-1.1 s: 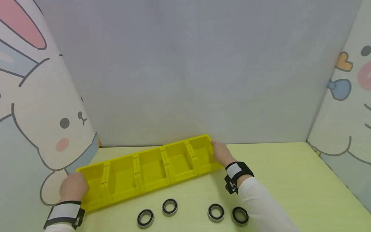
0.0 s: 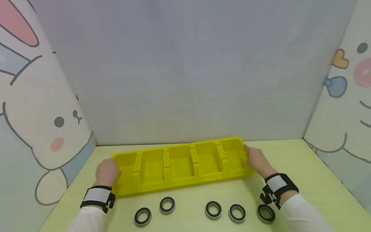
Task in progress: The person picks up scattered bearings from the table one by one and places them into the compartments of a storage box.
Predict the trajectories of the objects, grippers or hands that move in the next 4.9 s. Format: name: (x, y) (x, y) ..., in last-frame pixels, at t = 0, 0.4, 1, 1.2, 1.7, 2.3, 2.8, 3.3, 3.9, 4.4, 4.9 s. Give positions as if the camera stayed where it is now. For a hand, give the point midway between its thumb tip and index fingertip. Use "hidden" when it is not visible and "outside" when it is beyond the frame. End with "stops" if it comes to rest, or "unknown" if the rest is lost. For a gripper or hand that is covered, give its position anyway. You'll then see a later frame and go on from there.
yellow five-compartment storage box: (180, 166) (192, 165) (201, 166) stops
black and silver ring bearing: (266, 213) (266, 213) (266, 213) (266, 213) (266, 213) (264, 214) (262, 215) (262, 195) (266, 155) (258, 149) (256, 152)
left hand: (119, 165) (130, 162) (138, 159) (138, 159) stops
right hand: (236, 146) (248, 149) (257, 151) (258, 152) (252, 162) (234, 206) (244, 208) (247, 191) (250, 155) (244, 148) (243, 150)

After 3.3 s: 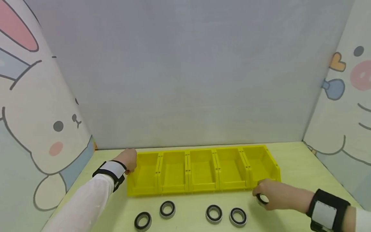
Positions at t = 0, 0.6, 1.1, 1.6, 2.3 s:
black and silver ring bearing: (263, 198) (267, 157) (259, 151) (256, 154) hidden
right hand: (248, 194) (251, 158) (244, 150) (243, 153) unknown

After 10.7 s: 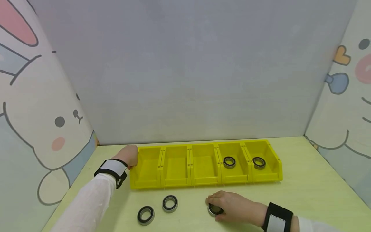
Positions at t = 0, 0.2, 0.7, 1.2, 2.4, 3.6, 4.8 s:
black and silver ring bearing: (215, 208) (215, 208) (214, 207) (207, 185) (201, 163) (203, 167) (203, 167)
right hand: (204, 200) (204, 201) (206, 200) (199, 181) (196, 161) (183, 151) (157, 209)

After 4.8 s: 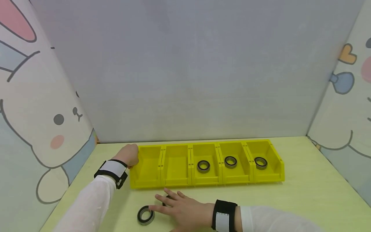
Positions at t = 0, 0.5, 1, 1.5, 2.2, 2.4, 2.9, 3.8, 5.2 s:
black and silver ring bearing: (168, 202) (168, 202) (165, 204) (165, 194) (168, 159) hidden hidden hidden (178, 164)
right hand: (157, 209) (162, 203) (163, 201) (162, 191) (164, 157) (165, 153) (170, 157) (169, 161) (131, 212)

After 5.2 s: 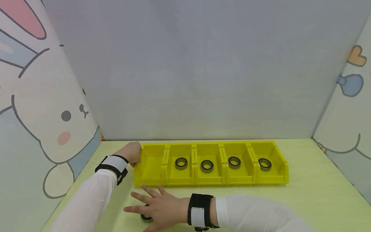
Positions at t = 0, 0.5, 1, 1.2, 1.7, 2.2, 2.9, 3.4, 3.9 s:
black and silver ring bearing: (147, 215) (147, 215) (147, 215) (146, 215) (147, 217) (149, 191) (148, 166) (148, 163) hidden
right hand: (135, 209) (135, 208) (139, 212) (142, 211) (147, 211) (147, 187) (147, 166) (149, 166) unknown

